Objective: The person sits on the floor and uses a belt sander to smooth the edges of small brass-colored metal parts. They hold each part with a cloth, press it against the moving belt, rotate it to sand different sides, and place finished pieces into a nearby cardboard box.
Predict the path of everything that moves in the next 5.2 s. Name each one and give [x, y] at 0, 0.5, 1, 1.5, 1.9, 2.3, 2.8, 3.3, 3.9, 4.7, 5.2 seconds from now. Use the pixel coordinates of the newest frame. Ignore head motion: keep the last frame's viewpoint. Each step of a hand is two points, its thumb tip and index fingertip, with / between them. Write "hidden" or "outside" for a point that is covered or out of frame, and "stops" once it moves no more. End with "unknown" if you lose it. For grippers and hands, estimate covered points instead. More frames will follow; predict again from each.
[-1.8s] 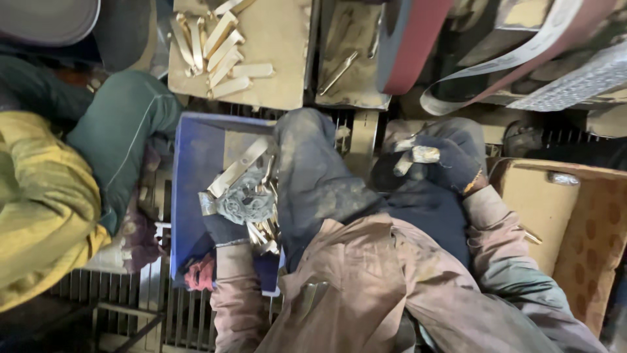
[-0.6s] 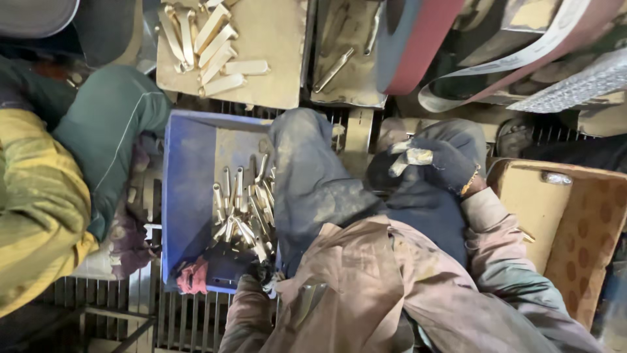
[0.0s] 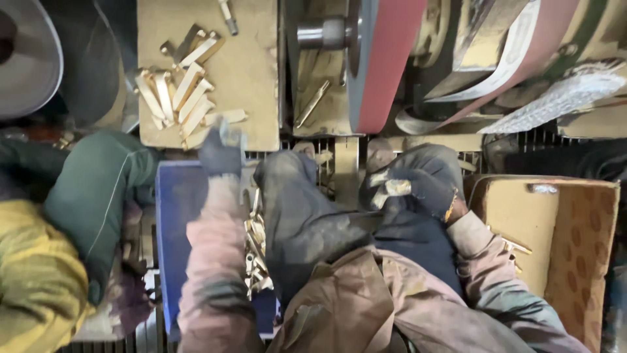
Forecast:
grey cloth rag: [233, 142] [209, 74] [211, 46] [249, 94] [243, 115] [238, 116] [275, 113] [264, 211] [355, 260] [333, 237] [325, 237]
brass lever handle: hidden outside outside [265, 36] [259, 70] [251, 76] [245, 63] [273, 162] [416, 214] [374, 240] [374, 222]
brass lever handle with grey tip: [227, 15] outside outside [256, 38] [251, 74] [243, 83] [255, 96] stops
left hand: [235, 135]/[219, 119] [236, 35]/[235, 24] [250, 25]/[248, 6] [284, 70]/[281, 64] [276, 104]/[277, 96] [274, 103]/[272, 100] [264, 87]/[266, 79] [264, 185]/[278, 177] [355, 256]/[353, 234] [333, 204]/[338, 185] [331, 214]/[338, 199]
right hand: [389, 189]/[374, 182] [392, 195]/[375, 190] [386, 194]/[370, 192] [388, 181]/[369, 182] [395, 182]/[379, 176] [396, 189]/[379, 186] [399, 190]/[378, 189] [384, 203]/[371, 197] [407, 209]/[390, 195] [378, 256]/[363, 230] [400, 233]/[394, 209]

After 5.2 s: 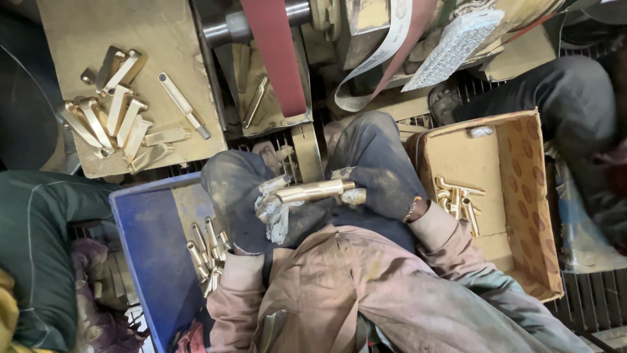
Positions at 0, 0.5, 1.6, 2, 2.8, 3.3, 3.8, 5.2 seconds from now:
grey cloth rag: [275, 218] [260, 176] [268, 154] [268, 158] [276, 153] [277, 146] [280, 151] [285, 157]
brass lever handle: [312, 191] [288, 146] [287, 124] [288, 127] [295, 124] [300, 117] [307, 121] [298, 125]
left hand: [276, 195]/[281, 179] [262, 163]/[260, 143] [257, 129]/[259, 129] [260, 132]/[263, 123] [266, 128]/[270, 123] [270, 126]/[273, 119] [269, 121]/[273, 116] [279, 138]/[281, 130]
right hand: [344, 197]/[335, 176] [320, 143]/[313, 142] [313, 117]/[308, 117] [315, 122]/[312, 123] [321, 119]/[318, 122] [327, 114]/[326, 118] [325, 110]/[319, 118] [321, 123]/[321, 108]

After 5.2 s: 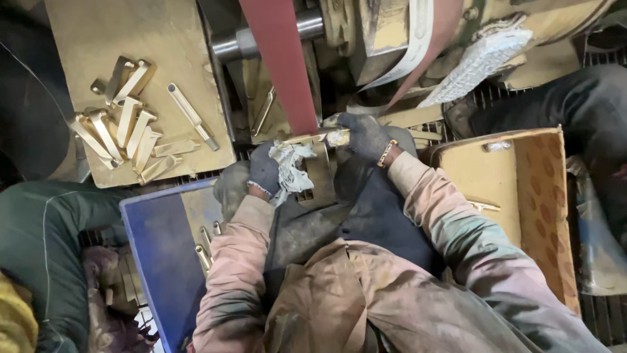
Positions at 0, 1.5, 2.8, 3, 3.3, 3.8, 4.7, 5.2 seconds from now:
grey cloth rag: [292, 169] [305, 166] [309, 167] [305, 166] [297, 199] [288, 218] [281, 171] [293, 223]
brass lever handle: [306, 137] [322, 134] [329, 141] [324, 138] [325, 174] [313, 185] [294, 140] [311, 184]
left hand: [286, 150]/[288, 141] [300, 146]/[301, 142] [304, 144]/[309, 140] [302, 143]/[308, 137] [302, 181]/[312, 170] [268, 188]/[276, 173] [259, 142]/[266, 144] [290, 213]/[291, 188]
right hand: [329, 138]/[329, 121] [346, 131]/[348, 135] [359, 146]/[366, 140] [353, 139]/[344, 141] [351, 182]/[347, 163] [348, 188]/[339, 166] [315, 134]/[310, 137] [341, 174]/[343, 164]

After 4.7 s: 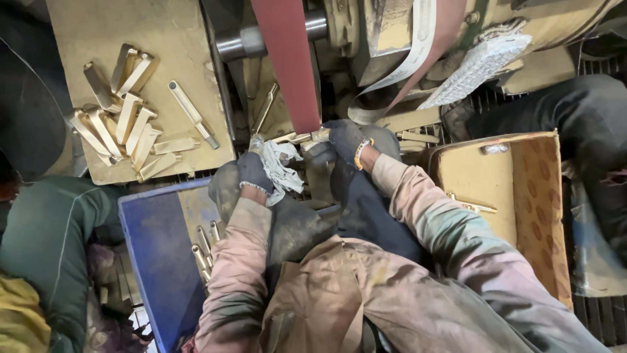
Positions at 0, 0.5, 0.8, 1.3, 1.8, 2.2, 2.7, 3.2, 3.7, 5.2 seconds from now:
grey cloth rag: [280, 169] [293, 220] [298, 239] [299, 240] [293, 183] [301, 165] [289, 185] [292, 186] [237, 213] hidden
brass lever handle: [294, 137] [313, 181] [321, 203] [324, 208] [322, 148] [319, 133] [312, 173] [307, 183] [245, 196] hidden
left hand: [259, 138]/[266, 142] [291, 209]/[292, 185] [285, 212]/[306, 202] [270, 205]/[265, 184] [296, 163]/[298, 147] [297, 142]/[301, 138] [285, 159]/[296, 146] [282, 163]/[287, 154] [205, 193]/[216, 180] [195, 245]/[190, 243]
right hand: [316, 132]/[311, 135] [344, 171]/[345, 162] [354, 168]/[344, 181] [353, 215]/[343, 182] [344, 153]/[342, 134] [352, 131]/[357, 124] [332, 200]/[331, 175] [330, 223]/[325, 194] [328, 209]/[320, 194] [324, 198]/[320, 184]

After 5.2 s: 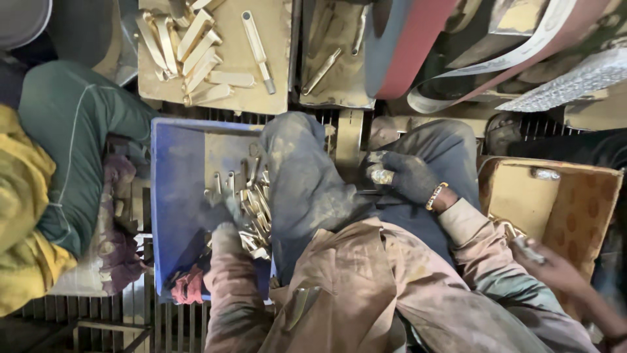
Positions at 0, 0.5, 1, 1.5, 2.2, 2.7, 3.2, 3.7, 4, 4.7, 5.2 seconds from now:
grey cloth rag: hidden [240, 121] [261, 103] [288, 199] [343, 203] [354, 195] [359, 173] [352, 139] [349, 135] [347, 133] [346, 168]
brass lever handle with grey tip: [258, 51] [256, 45] [261, 61] [295, 137] [426, 173] [393, 193] [395, 168] [383, 132] [377, 123] [370, 127] [383, 165]
left hand: [220, 192]/[214, 189] [273, 85]/[264, 74] [258, 89]/[255, 75] [289, 184]/[294, 162] [346, 191]/[351, 169] [360, 169]/[374, 151] [367, 148]/[382, 139] [361, 119]/[373, 118] [352, 114]/[361, 112] [346, 109]/[358, 108] [353, 136]/[367, 135]
right hand: [375, 175]/[372, 162] [376, 180]/[374, 163] [375, 180]/[372, 164] [370, 194]/[369, 170] [390, 198]/[388, 185] [407, 239]/[387, 226] [403, 223]/[375, 201] [386, 170]/[376, 147] [391, 137]/[376, 127] [372, 141]/[372, 126] [400, 183]/[381, 192]

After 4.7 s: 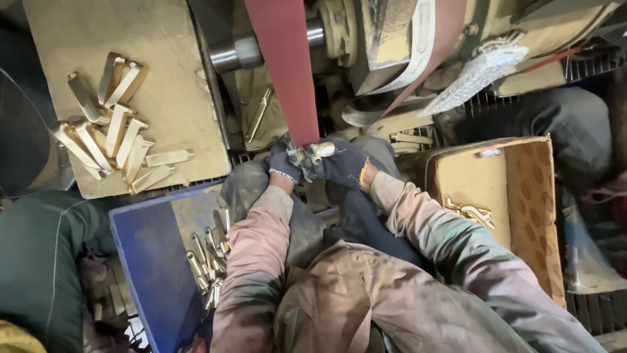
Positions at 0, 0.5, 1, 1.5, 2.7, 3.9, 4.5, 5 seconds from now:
grey cloth rag: [296, 157] [297, 199] [306, 235] [305, 207] [293, 159] [300, 203] [303, 158] [300, 160]
brass lever handle with grey tip: [308, 152] [321, 191] [338, 228] [335, 190] [303, 143] [334, 185] [326, 139] [320, 143]
left hand: [287, 134]/[298, 130] [293, 167]/[306, 162] [306, 212]/[317, 194] [297, 175]/[306, 168] [276, 136]/[284, 133] [298, 179]/[308, 163] [300, 145]/[298, 136] [300, 143]/[299, 136]
right hand: [310, 169]/[307, 153] [343, 206]/[330, 218] [374, 273]/[352, 258] [355, 223]/[359, 193] [312, 153]/[324, 141] [365, 218]/[367, 185] [342, 159]/[346, 155] [329, 147]/[337, 138]

